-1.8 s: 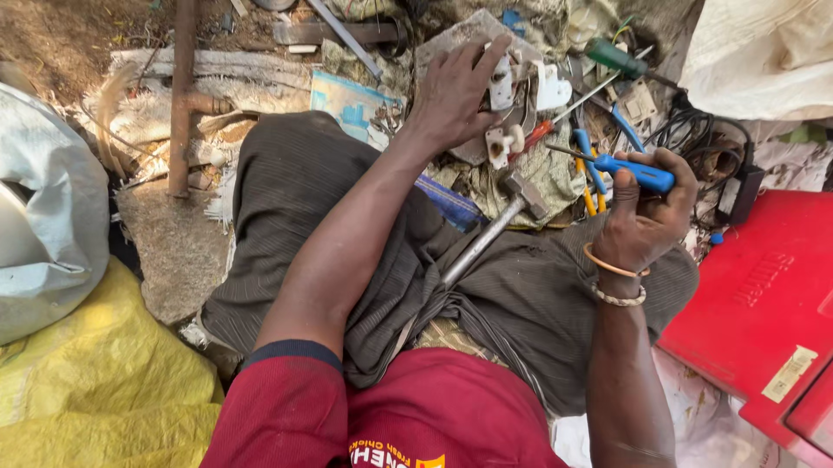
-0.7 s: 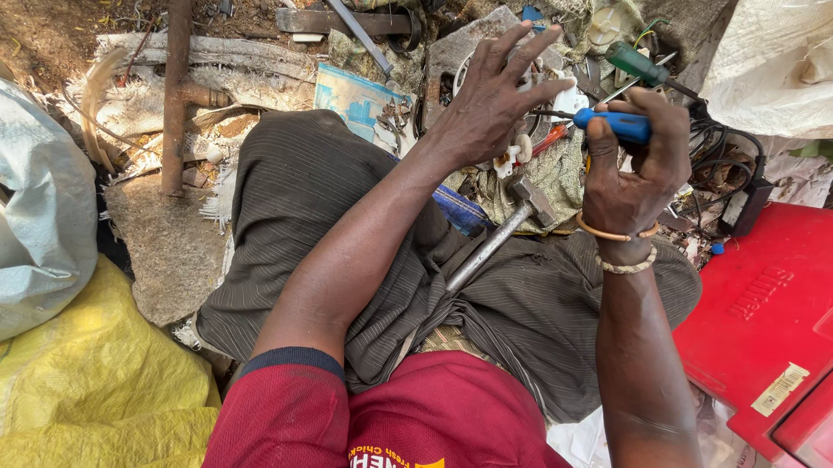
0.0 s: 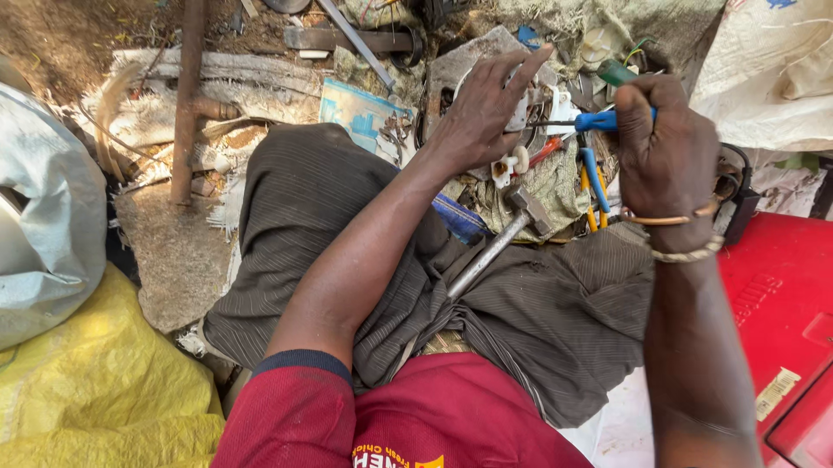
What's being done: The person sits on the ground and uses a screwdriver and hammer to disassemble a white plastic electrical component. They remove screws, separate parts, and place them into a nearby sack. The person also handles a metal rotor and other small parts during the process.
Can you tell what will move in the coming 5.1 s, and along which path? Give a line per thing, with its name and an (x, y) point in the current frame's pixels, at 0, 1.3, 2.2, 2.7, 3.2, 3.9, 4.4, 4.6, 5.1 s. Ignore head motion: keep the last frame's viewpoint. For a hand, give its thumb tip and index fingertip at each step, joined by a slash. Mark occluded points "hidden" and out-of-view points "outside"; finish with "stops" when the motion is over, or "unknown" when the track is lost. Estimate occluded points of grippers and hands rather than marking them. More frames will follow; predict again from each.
blue-handled screwdriver: (591, 122) (605, 123) (583, 137) (603, 121) (619, 111) (601, 115) (618, 100) (613, 116) (573, 117)
motor body with white plastic brackets: (508, 112) (516, 118) (497, 129) (512, 121) (521, 112) (511, 112) stops
round metal motor end cover: (515, 99) (527, 102) (507, 106) (519, 97) (527, 89) (518, 88) stops
left hand: (519, 127)/(549, 39) (549, 131)/(556, 43) (504, 138)/(517, 49) (493, 141)/(511, 41) (494, 127)/(523, 26) (491, 124)/(515, 25) (494, 123)/(518, 22) (499, 125)/(519, 23) (494, 122)/(515, 16)
right hand: (615, 94)/(608, 98) (622, 138)/(630, 122) (587, 139)/(585, 129) (590, 131)/(620, 80) (574, 113)/(613, 79) (557, 111)/(589, 82) (573, 103)/(615, 65) (564, 107)/(596, 82) (539, 107)/(561, 122)

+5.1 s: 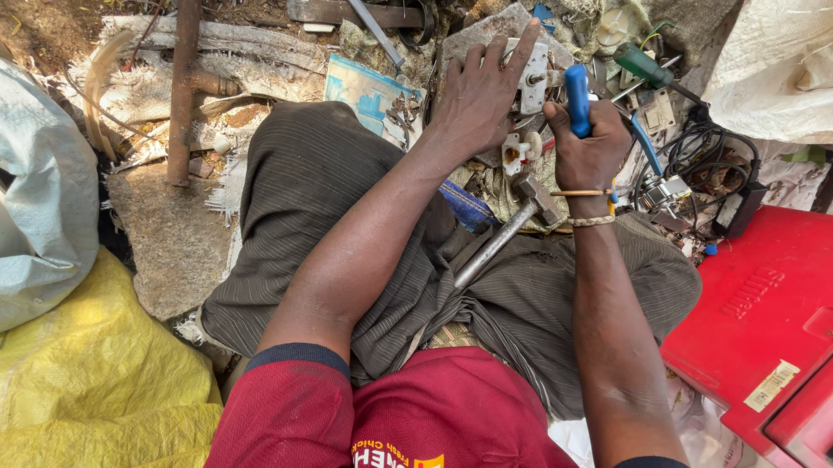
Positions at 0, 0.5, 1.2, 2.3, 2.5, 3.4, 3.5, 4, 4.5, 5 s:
blue-handled screwdriver: (579, 114) (581, 105) (580, 113) (559, 113) (558, 120) (624, 180) (634, 194) (670, 211) (681, 198) (668, 191)
motor body with white plastic brackets: (525, 101) (527, 97) (528, 96) (519, 96) (521, 96) (532, 73) (530, 70) (545, 85) stops
round metal motor end cover: (532, 78) (538, 72) (538, 72) (526, 74) (528, 72) (563, 46) hidden hidden hidden hidden
left hand: (506, 113)/(534, 21) (505, 102)/(541, 13) (503, 103)/(538, 13) (491, 101)/(530, 14) (491, 100)/(529, 11) (560, 105)/(590, 85) (572, 96)/(588, 93) (603, 123)/(600, 114) (614, 102)/(600, 89) (612, 99)/(599, 93)
right hand: (549, 104)/(568, 118) (551, 112)/(567, 97) (550, 111)/(573, 103) (536, 111)/(553, 98) (537, 111)/(553, 100) (588, 172)/(613, 179) (601, 181)/(615, 193) (647, 198)/(647, 208) (655, 185)/(656, 196) (641, 177)/(644, 193)

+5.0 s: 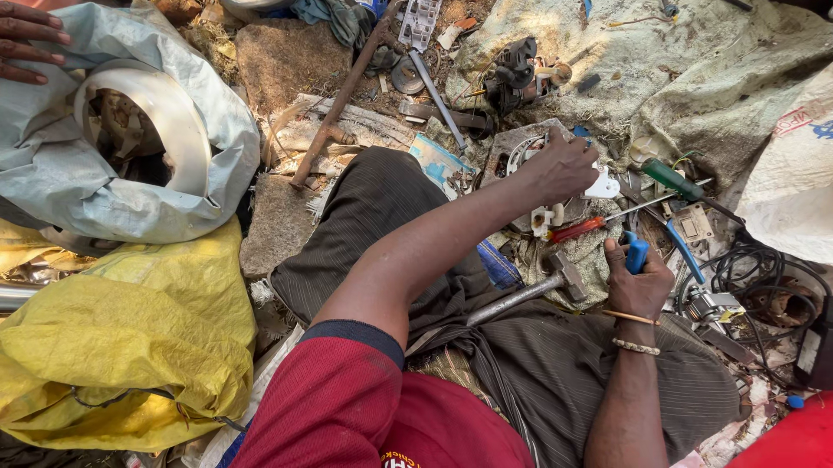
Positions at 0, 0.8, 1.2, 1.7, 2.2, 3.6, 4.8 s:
blue-handled screwdriver: (635, 257) (628, 249) (635, 259) (648, 272) (617, 177) (568, 131) (560, 144)
motor body with white plastic brackets: (544, 170) (544, 170) (544, 170) (539, 176) (524, 176) (523, 173) (515, 171)
round metal motor end cover: hidden (544, 152) (544, 152) (542, 154) (533, 157) (530, 155) (526, 154)
left hand: (583, 176)/(573, 172) (268, 118)/(248, 104) (469, 157)/(433, 93) (563, 182)/(531, 123) (529, 202)/(566, 144) (529, 187)/(566, 129) (514, 190)/(533, 127)
right hand: (609, 241)/(616, 259) (599, 234)/(608, 254) (618, 243)/(619, 252) (632, 252)/(659, 243) (667, 173)/(632, 183) (618, 108)/(594, 126) (555, 146)/(570, 146)

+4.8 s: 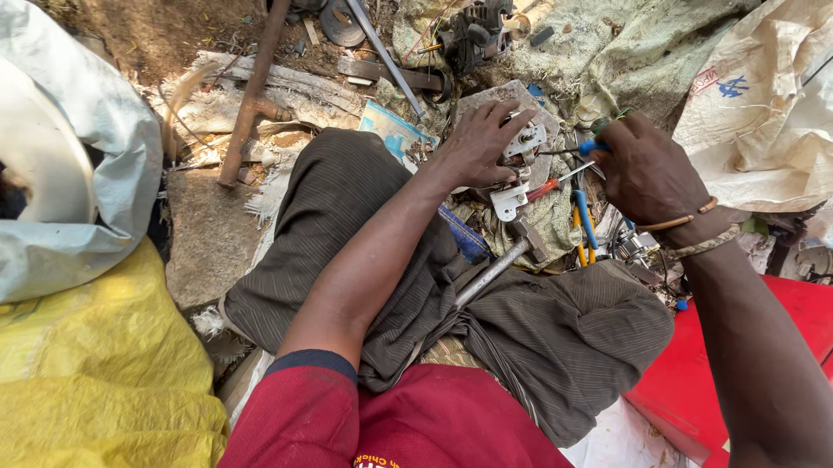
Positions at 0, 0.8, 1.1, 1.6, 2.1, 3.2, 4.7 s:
blue-handled screwdriver: (592, 147) (581, 160) (572, 160) (599, 164) (582, 158) (599, 138) (585, 137)
motor body with white plastic brackets: (505, 153) (500, 170) (500, 167) (507, 158) (507, 158) (507, 158) (514, 159)
left hand: (513, 178)/(532, 111) (469, 168)/(473, 142) (469, 176)/(468, 154) (463, 320)/(459, 289) (386, 366)/(390, 354) (731, 300)/(771, 244) (496, 141)/(471, 126)
right hand: (590, 150)/(601, 148) (584, 160)/(611, 166) (576, 154)/(608, 152) (597, 160)/(597, 143) (591, 157)/(613, 157) (575, 136)/(614, 114) (563, 141)/(586, 131)

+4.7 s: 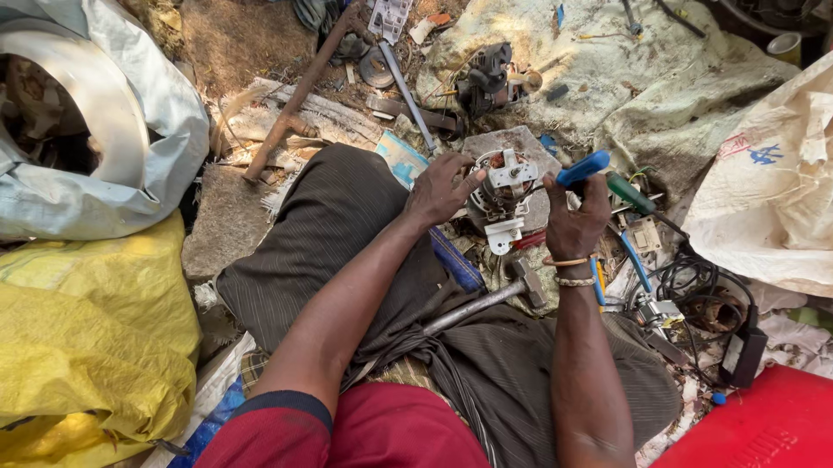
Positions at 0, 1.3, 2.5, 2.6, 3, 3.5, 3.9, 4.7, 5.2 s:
blue-handled screwdriver: (570, 175) (564, 179) (548, 188) (551, 189) (556, 185) (557, 188) (556, 189) (553, 188) (547, 194)
right hand: (548, 177)/(570, 169) (539, 184)/(558, 170) (529, 188)/(542, 190) (530, 187)/(545, 188) (538, 185)/(554, 185) (537, 186)/(557, 180) (541, 187)/(558, 185) (538, 185)/(556, 182) (531, 187)/(556, 175)

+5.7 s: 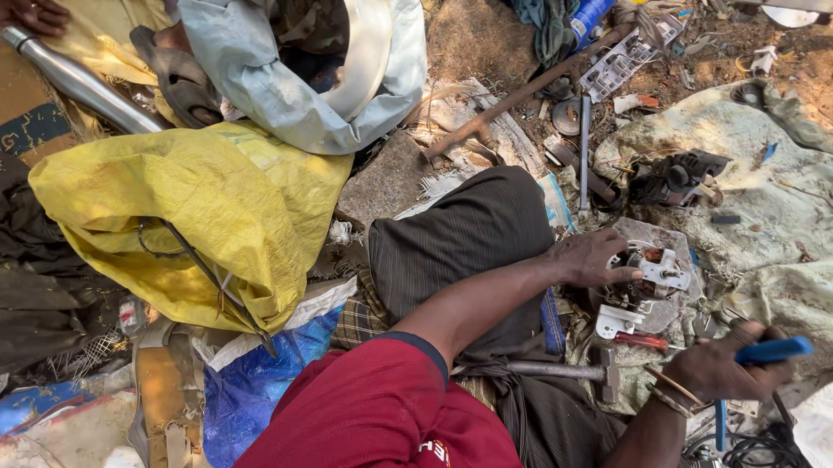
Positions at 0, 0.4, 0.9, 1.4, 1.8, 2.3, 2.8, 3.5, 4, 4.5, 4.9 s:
blue-handled screwdriver: (755, 354) (629, 220) (643, 419) (620, 392) (621, 391) (628, 400) (628, 400) (628, 400) (628, 400) (628, 400) (614, 375)
steel-handled hammer: (575, 372) (575, 372) (575, 372) (575, 372) (575, 372) (554, 369) (590, 395) (740, 406) (560, 370) (551, 374) (551, 374)
motor body with white plastic brackets: (643, 276) (635, 279) (624, 283) (625, 284) (638, 279) (630, 275) (630, 280) (624, 270) (630, 262) stops
round metal motor end cover: (664, 273) (656, 274) (646, 275) (650, 277) (657, 287) (654, 269) (653, 272) (677, 270) (613, 170) (624, 187) (626, 186)
left hand: (646, 275)/(625, 250) (651, 277)/(643, 244) (635, 310)/(663, 236) (639, 312)/(652, 246) (655, 315)/(678, 255) (655, 301)/(675, 241) (649, 301)/(668, 238) (678, 304)/(674, 240) (590, 145)/(615, 147) (589, 165)/(627, 171) (601, 159)/(634, 165)
right hand: (755, 325)/(778, 328) (607, 204)/(635, 191) (624, 419)/(633, 415) (613, 393)/(630, 387) (618, 396)/(628, 392) (572, 361)/(601, 383) (599, 378)/(595, 377) (670, 384)/(721, 399) (563, 354)/(557, 347) (581, 393)/(602, 386) (610, 368)/(620, 360)

